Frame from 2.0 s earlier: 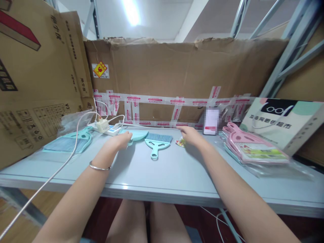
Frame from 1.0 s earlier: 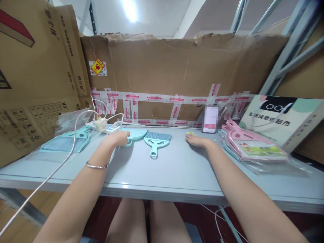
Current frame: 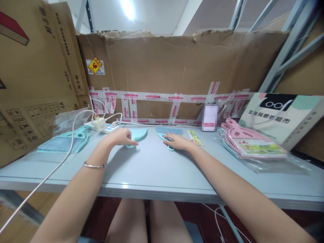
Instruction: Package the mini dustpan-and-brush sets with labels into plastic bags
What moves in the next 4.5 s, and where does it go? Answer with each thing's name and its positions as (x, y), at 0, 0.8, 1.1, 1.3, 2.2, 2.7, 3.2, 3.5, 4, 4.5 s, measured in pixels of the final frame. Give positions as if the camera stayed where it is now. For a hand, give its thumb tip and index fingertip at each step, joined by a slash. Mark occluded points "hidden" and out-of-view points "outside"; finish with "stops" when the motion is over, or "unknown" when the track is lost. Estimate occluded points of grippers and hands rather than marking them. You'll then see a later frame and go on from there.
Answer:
pink dustpan: (243, 138) (243, 138) (242, 135) (242, 135) (141, 118) (146, 118) (142, 117) (139, 116) (148, 116) (156, 127)
pink brush with white bristles: (250, 142) (250, 142) (250, 139) (250, 138) (145, 119) (150, 124) (145, 122) (143, 121) (151, 123) (160, 133)
yellow-green paper label: (261, 148) (261, 148) (271, 148) (263, 146) (150, 128) (160, 134) (192, 127) (196, 138) stops
clear plastic bag: (261, 151) (261, 151) (259, 143) (259, 142) (154, 117) (156, 123) (152, 124) (150, 125) (157, 123) (159, 133)
left hand: (138, 144)/(128, 144) (136, 125)/(132, 133) (136, 126)/(133, 132) (136, 124)/(133, 130) (137, 115)/(138, 118) (139, 116)/(140, 117) unknown
right hand: (164, 142)/(163, 138) (237, 127)/(240, 132) (237, 155)/(238, 147) (237, 148)/(234, 149) (157, 138)/(153, 133) (160, 131)/(165, 132) (188, 128)/(190, 128) (195, 134)/(199, 131) (163, 128)/(164, 128) (165, 130)/(167, 127)

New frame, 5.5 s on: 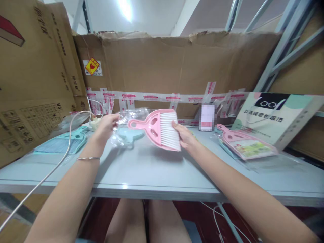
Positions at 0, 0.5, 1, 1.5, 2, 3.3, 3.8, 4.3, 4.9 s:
pink dustpan: (158, 124) (163, 123) (161, 122) (156, 137) (146, 119) (132, 128) stops
pink brush with white bristles: (161, 130) (167, 129) (164, 128) (161, 131) (157, 113) (166, 136) stops
clear plastic bag: (129, 127) (64, 106) (63, 122) stops
pink dustpan: (236, 138) (236, 138) (236, 138) (236, 138) (236, 138) (236, 138) (238, 137) (156, 120) (144, 118)
pink brush with white bristles: (242, 141) (242, 141) (242, 141) (242, 141) (242, 141) (242, 141) (244, 142) (160, 124) (148, 124)
yellow-green paper label: (252, 148) (252, 148) (252, 148) (252, 148) (252, 148) (252, 148) (255, 144) (167, 126) (161, 134)
clear plastic bag: (254, 151) (254, 151) (254, 151) (254, 151) (254, 151) (254, 151) (254, 148) (166, 133) (153, 125)
left hand: (119, 116)/(116, 116) (76, 106)/(67, 104) (131, 112)/(127, 112) (153, 128)/(153, 121) (155, 126)/(150, 114) (133, 133)/(135, 128) (133, 126)/(137, 124) (144, 114)/(147, 121) (134, 116)/(135, 116)
right hand: (170, 121)/(169, 124) (176, 123)/(175, 123) (172, 123)/(170, 123) (157, 129)/(160, 119) (154, 122)/(151, 121) (243, 140)/(251, 140) (276, 134)/(284, 144) (182, 115)/(188, 118) (159, 131)/(161, 131)

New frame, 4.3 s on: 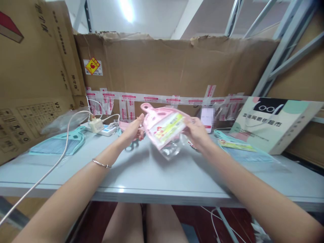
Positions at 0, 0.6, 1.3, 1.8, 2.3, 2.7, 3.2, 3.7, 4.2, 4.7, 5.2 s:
pink dustpan: (157, 122) (145, 119) (143, 116) (151, 120) (149, 128) (152, 131) (168, 119) (163, 123) (158, 124) (147, 126) (145, 132)
pink brush with white bristles: (161, 126) (148, 126) (146, 123) (155, 128) (153, 135) (156, 138) (171, 126) (166, 129) (162, 130) (151, 133) (152, 134)
yellow-green paper label: (169, 128) (162, 136) (193, 142) stops
clear plastic bag: (167, 136) (153, 127) (152, 122) (158, 126) (152, 131) (146, 133) (116, 114) (73, 103) (63, 119) stops
left hand: (144, 115)/(147, 122) (134, 117)/(135, 117) (132, 116)/(134, 118) (143, 120)/(142, 120) (126, 110)/(133, 119) (131, 113)/(138, 119) (98, 107)/(97, 110) (59, 116)/(61, 114) (137, 117)/(136, 111) (134, 124)/(137, 112) (146, 131)/(143, 119)
right hand: (183, 118)/(188, 120) (160, 133)/(161, 133) (160, 128)/(162, 129) (164, 128)/(165, 131) (163, 132)/(164, 132) (168, 131)/(169, 128) (182, 123)/(185, 122) (179, 126)/(181, 124) (173, 128)/(176, 127) (173, 122)/(177, 121) (148, 128)/(148, 128)

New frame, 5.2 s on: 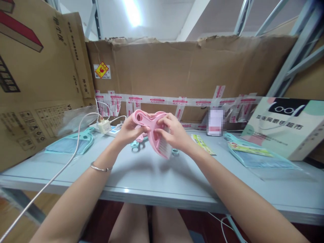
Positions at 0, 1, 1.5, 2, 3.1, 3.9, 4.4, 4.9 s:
pink dustpan: (153, 134) (143, 130) stops
pink brush with white bristles: (160, 136) (171, 136) (174, 138) stops
teal dustpan: (243, 149) (243, 149) (243, 149) hidden (149, 122) (149, 124) (145, 119) (143, 118)
teal brush: (253, 157) (253, 157) (253, 157) hidden (154, 127) (153, 129) (149, 125) (147, 123)
yellow-green paper label: (250, 150) (250, 150) (250, 150) hidden (152, 123) (157, 131) (166, 126) (204, 144)
clear plastic bag: (260, 162) (260, 162) (260, 162) hidden (158, 130) (157, 132) (154, 128) (153, 125)
left hand: (153, 132)/(150, 120) (147, 137)/(142, 133) (149, 130)/(148, 122) (147, 128)/(148, 122) (142, 118)/(143, 124) (142, 120)/(140, 124) (138, 117)/(136, 120) (134, 116)/(134, 119)
right hand: (155, 130)/(155, 129) (178, 132)/(173, 130) (252, 146)/(265, 147) unknown

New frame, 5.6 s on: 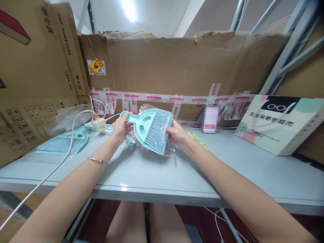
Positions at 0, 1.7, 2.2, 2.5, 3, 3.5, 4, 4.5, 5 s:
teal dustpan: (147, 124) (162, 118) (156, 121) (151, 123) (150, 122) (144, 121) (139, 124) (141, 126) (142, 126)
teal brush: (151, 130) (166, 123) (160, 126) (154, 128) (155, 130) (171, 116) (164, 131) (163, 132) (168, 131)
clear plastic bag: (153, 131) (68, 109) (71, 111) stops
left hand: (132, 112)/(133, 117) (80, 104)/(81, 108) (112, 108)/(111, 108) (139, 122)/(139, 115) (137, 125)/(140, 113) (135, 118)/(133, 112) (138, 125)/(137, 125) (145, 137)/(140, 126) (142, 128)/(138, 122)
right hand: (161, 126)/(164, 121) (177, 120)/(179, 118) (170, 123)/(173, 121) (164, 126)/(167, 124) (161, 123)/(157, 121) (161, 123)/(161, 121) (174, 135)/(167, 134) (176, 136)/(165, 133) (178, 126)/(173, 122)

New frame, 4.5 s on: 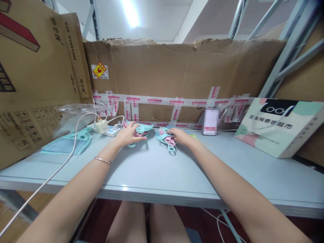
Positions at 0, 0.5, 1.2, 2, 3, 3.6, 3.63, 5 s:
teal dustpan: (143, 128) (143, 128) (141, 127) (143, 143) (147, 145) (149, 141) (149, 141) (159, 140)
teal brush: (164, 134) (168, 133) (168, 132) (168, 133) (160, 136) (152, 144) (152, 143) (159, 144)
left hand: (146, 139)/(141, 128) (143, 130)/(140, 124) (135, 127)/(131, 127) (142, 114)/(146, 114) (147, 117)/(149, 117) (152, 118)/(154, 117) (153, 119)/(154, 117) (161, 129)/(161, 131)
right hand: (177, 138)/(165, 135) (179, 128)/(173, 124) (180, 136)/(175, 133) (174, 137)/(173, 137) (151, 130)/(162, 136) (141, 132)/(146, 140) (141, 132)/(146, 141) (159, 127)/(159, 131)

